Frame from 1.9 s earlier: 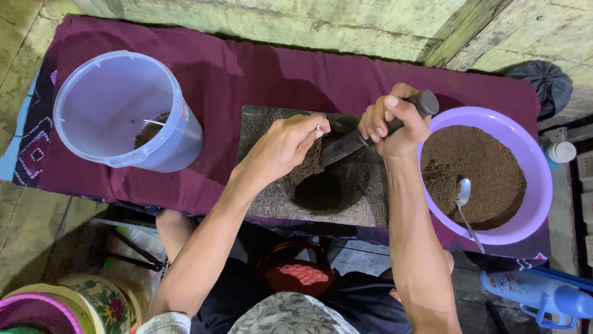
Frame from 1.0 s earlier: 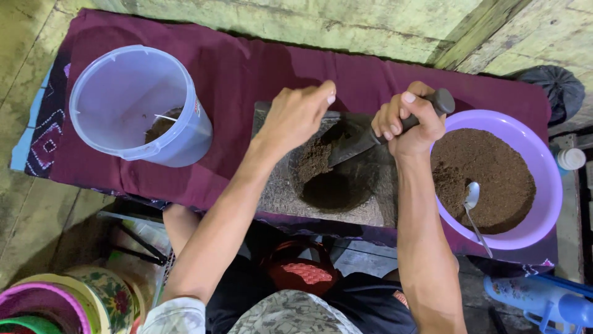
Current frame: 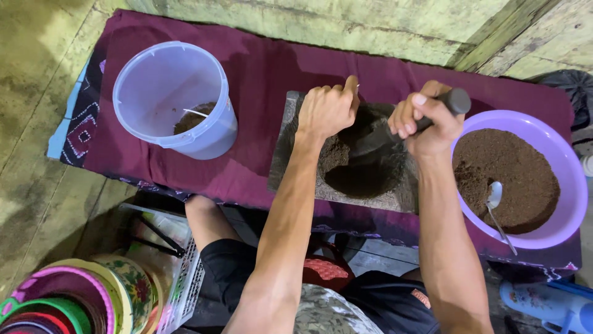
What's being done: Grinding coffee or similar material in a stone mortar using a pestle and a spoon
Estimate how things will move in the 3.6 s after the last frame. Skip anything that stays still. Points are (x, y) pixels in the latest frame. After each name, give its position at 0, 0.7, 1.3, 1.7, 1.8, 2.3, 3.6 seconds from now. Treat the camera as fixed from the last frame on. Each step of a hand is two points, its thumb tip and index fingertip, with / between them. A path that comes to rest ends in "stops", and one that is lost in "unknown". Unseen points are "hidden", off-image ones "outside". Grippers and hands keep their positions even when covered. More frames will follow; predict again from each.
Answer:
dark stone pestle: (406, 128) (417, 195) (373, 191) (397, 222) (386, 214) (395, 226) (384, 210)
small white spoon: (357, 88) (360, 92) (362, 96) (359, 101) (358, 100) (357, 99) (358, 94)
left hand: (350, 99)/(351, 84) (356, 91)/(351, 91) (358, 101)/(353, 97) (355, 100)/(350, 98) (355, 101)/(350, 97) (356, 101)/(349, 95) (356, 96)/(349, 91)
right hand: (418, 99)/(421, 116) (428, 205)/(435, 209) (359, 202)/(364, 217) (408, 248)/(407, 252) (393, 235)/(391, 239) (409, 247)/(404, 251) (390, 217)/(387, 232)

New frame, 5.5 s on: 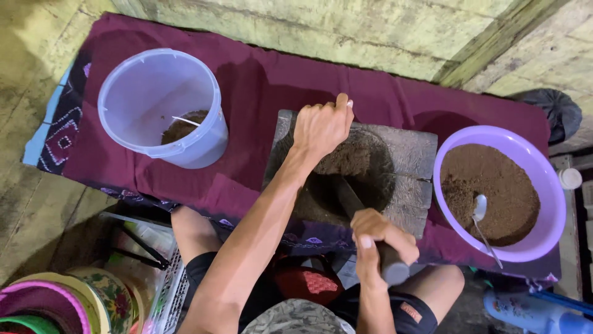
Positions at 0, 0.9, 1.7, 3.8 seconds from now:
dark stone pestle: (364, 223) (385, 231) (384, 230) (390, 229)
right hand: (364, 231)/(361, 246) (394, 249)/(390, 254) (391, 244)/(388, 253) (414, 237)/(397, 251)

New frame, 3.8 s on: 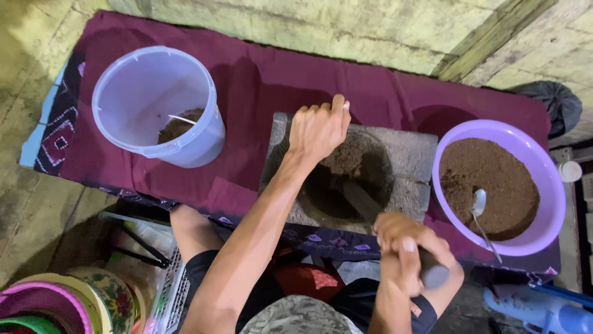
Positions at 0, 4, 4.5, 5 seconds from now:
dark stone pestle: (389, 227) (393, 241) (389, 221) (388, 223)
right hand: (413, 235)/(397, 250) (406, 267)/(402, 271) (407, 225)/(395, 245) (398, 226)/(390, 244)

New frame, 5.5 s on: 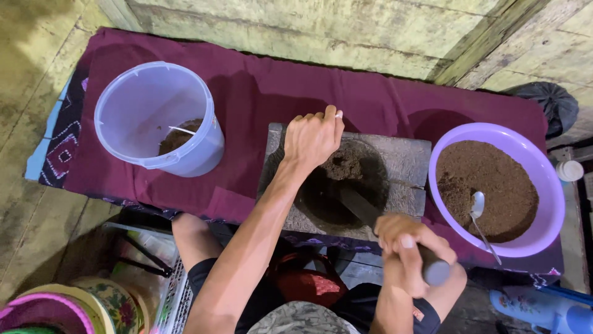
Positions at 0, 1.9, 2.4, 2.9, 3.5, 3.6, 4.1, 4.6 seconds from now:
dark stone pestle: (387, 229) (373, 238) (370, 225) (373, 225) (390, 231) (383, 221) (364, 202) (371, 202)
right hand: (405, 239)/(395, 253) (397, 254)/(403, 252) (373, 238)/(373, 245) (374, 229)/(375, 237) (395, 239)/(392, 246) (383, 227)/(383, 236) (365, 198)/(363, 216) (362, 196)/(366, 206)

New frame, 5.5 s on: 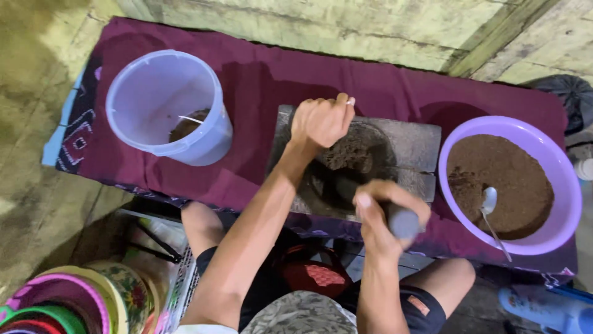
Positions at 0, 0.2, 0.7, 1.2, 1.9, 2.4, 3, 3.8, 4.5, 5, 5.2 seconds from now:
dark stone pestle: (369, 201) (376, 208) (394, 223) (393, 214) (388, 193) (392, 195) (395, 195) (387, 188) (387, 184) (385, 178) (385, 176)
right hand: (358, 200)/(360, 207) (359, 205)/(365, 212) (392, 223)/(391, 227) (385, 208)/(386, 219) (385, 184)/(386, 201) (387, 182)/(389, 200) (392, 185)/(395, 200) (383, 187)/(383, 198) (374, 168)/(382, 192) (377, 161)/(381, 183) (369, 157)/(377, 184)

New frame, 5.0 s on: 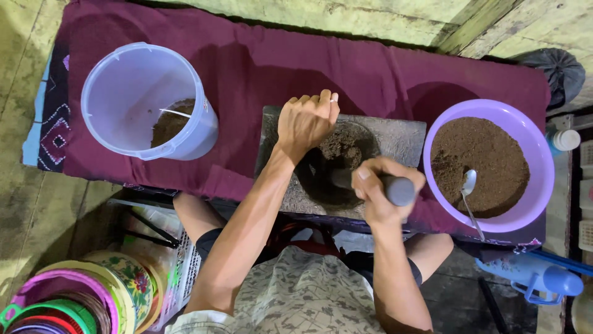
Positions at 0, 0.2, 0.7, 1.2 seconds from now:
dark stone pestle: (367, 184) (367, 182) (378, 196) (375, 197)
right hand: (360, 168)/(363, 188) (352, 165)/(360, 189) (367, 182)/(374, 205) (360, 187)/(363, 200)

